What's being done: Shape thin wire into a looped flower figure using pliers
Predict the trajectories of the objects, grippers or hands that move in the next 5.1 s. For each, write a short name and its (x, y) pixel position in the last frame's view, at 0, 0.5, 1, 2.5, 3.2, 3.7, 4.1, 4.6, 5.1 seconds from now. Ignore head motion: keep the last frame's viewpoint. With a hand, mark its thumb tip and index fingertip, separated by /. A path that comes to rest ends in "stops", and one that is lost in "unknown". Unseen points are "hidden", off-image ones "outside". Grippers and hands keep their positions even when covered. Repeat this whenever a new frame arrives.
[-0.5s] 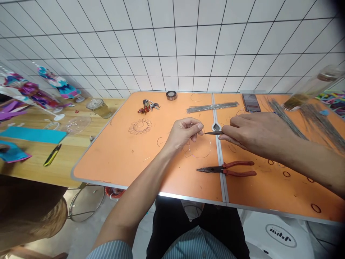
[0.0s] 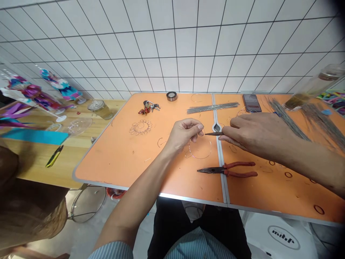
yellow-handled pliers: (220, 134) (219, 134) (219, 134) (219, 133) (219, 133) (220, 134) (221, 134) (215, 126) (212, 128)
thin looped wire piece: (198, 145) (199, 145) (200, 144) (200, 142) (199, 142) (201, 140) (199, 139) (195, 140) (194, 139)
left hand: (210, 125)/(202, 129) (208, 124)/(202, 129) (208, 124)/(204, 129) (206, 122)/(203, 126) (206, 122)/(203, 126) (209, 124)/(206, 129) (205, 121)/(203, 126) stops

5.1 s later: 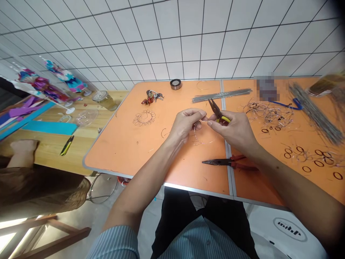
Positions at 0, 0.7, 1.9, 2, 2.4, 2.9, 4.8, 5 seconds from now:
yellow-handled pliers: (220, 117) (218, 119) (228, 115) (227, 115) (225, 115) (226, 116) (219, 128) (217, 133)
thin looped wire piece: (200, 129) (203, 131) (203, 126) (203, 127) (205, 129) (204, 133) (192, 121) (192, 121)
left hand: (210, 111)/(204, 116) (212, 112)/(205, 116) (210, 105)/(208, 114) (212, 107)/(209, 115) (212, 112)/(208, 117) (214, 113)/(211, 122) (198, 103)/(192, 109) (196, 103)/(191, 108)
right hand: (209, 121)/(210, 123) (208, 122)/(208, 125) (217, 118)/(218, 121) (217, 119)/(217, 121) (215, 117)/(216, 119) (214, 119)/(216, 120) (220, 128)/(225, 137) (216, 133)/(220, 137)

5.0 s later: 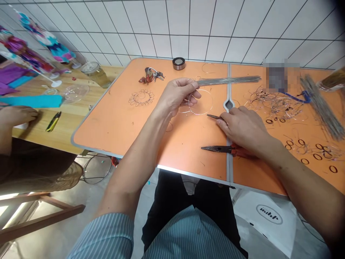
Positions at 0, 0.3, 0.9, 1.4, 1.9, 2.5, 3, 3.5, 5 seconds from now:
yellow-handled pliers: (221, 119) (219, 128) (221, 130) stops
thin looped wire piece: (195, 103) (196, 103) (195, 105) (195, 105) (198, 105) (202, 105) (203, 108) (205, 111) (208, 113)
left hand: (203, 81)/(195, 87) (202, 79)/(197, 86) (205, 77)/(201, 86) (208, 73)/(200, 86) (210, 72)/(201, 85) (213, 77)/(204, 86) (216, 86)/(208, 94) (215, 88)/(210, 95) (219, 95)/(214, 100)
right hand: (219, 119)/(222, 124) (216, 126)/(216, 123) (202, 114)/(205, 113) (205, 112)/(208, 114) (212, 110)/(214, 114) (222, 102)/(222, 106) (218, 95)/(218, 99) (214, 97)/(213, 100) (213, 98)/(220, 100)

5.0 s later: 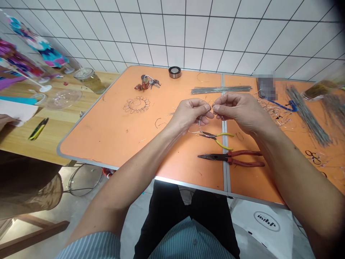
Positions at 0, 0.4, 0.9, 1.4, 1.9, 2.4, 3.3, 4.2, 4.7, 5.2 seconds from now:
thin looped wire piece: (204, 122) (206, 118) (205, 119) (202, 121) (204, 121) (205, 120) (205, 119) (206, 120) (201, 113) (207, 115)
left hand: (214, 105)/(209, 109) (212, 110)/(212, 104) (214, 114)/(212, 108) (211, 109)/(209, 104) (217, 101)/(209, 107) (218, 96)/(209, 105) (219, 95)/(209, 104) (222, 95)/(209, 105) (210, 85)/(202, 95) (214, 91)/(206, 100)
right hand: (208, 108)/(215, 109) (208, 109)/(214, 109) (207, 110)/(214, 111) (205, 111)/(213, 107) (205, 109)/(213, 106) (212, 106)/(211, 109) (210, 104)/(207, 107) (210, 105)/(209, 108) (220, 136)/(220, 131) (219, 140)/(221, 141)

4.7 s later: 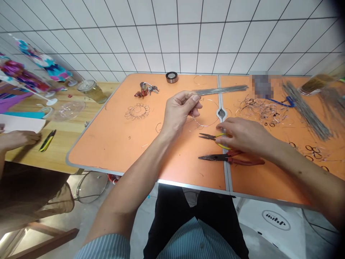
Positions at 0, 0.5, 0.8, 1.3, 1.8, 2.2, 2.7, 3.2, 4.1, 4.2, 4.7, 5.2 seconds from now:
yellow-handled pliers: (217, 139) (215, 139) (221, 125) (227, 114) (225, 110) stops
thin looped wire piece: (198, 117) (204, 118) (206, 118) (206, 121) (206, 123) (204, 124) stops
left hand: (204, 90)/(198, 100) (208, 96)/(202, 103) (209, 98)/(203, 105) (213, 101)/(205, 109) (215, 100)/(206, 109) (215, 99)/(206, 108) (215, 99)/(207, 108) (217, 98)/(207, 108) (217, 98)/(208, 109) (217, 98)/(208, 109) (215, 97)/(208, 107) (214, 97)/(208, 106)
right hand: (220, 136)/(219, 132) (219, 141)/(221, 142) (221, 128)/(223, 128) (225, 118)/(233, 120) (223, 114)/(238, 119) (223, 111)/(236, 114) (222, 112)/(236, 115) (222, 112)/(237, 118) (224, 108)/(229, 116) stops

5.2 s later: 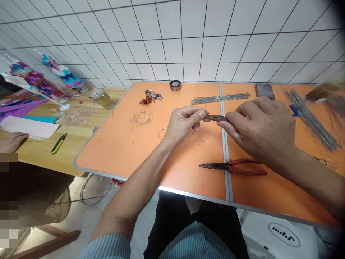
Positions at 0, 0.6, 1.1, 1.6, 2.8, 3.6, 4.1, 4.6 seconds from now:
left hand: (212, 109)/(207, 116) (213, 110)/(208, 118) (214, 112)/(208, 119) (215, 113)/(209, 120) (215, 110)/(207, 118) (211, 117)/(206, 119) (211, 122)/(205, 124) (217, 119)/(206, 125)
right hand: (224, 121)/(228, 125) (224, 122)/(228, 126) (222, 122)/(229, 127) (221, 123)/(229, 129) (209, 123)/(210, 128) (216, 118)/(219, 122) (215, 120)/(218, 124) (213, 121)/(215, 125)

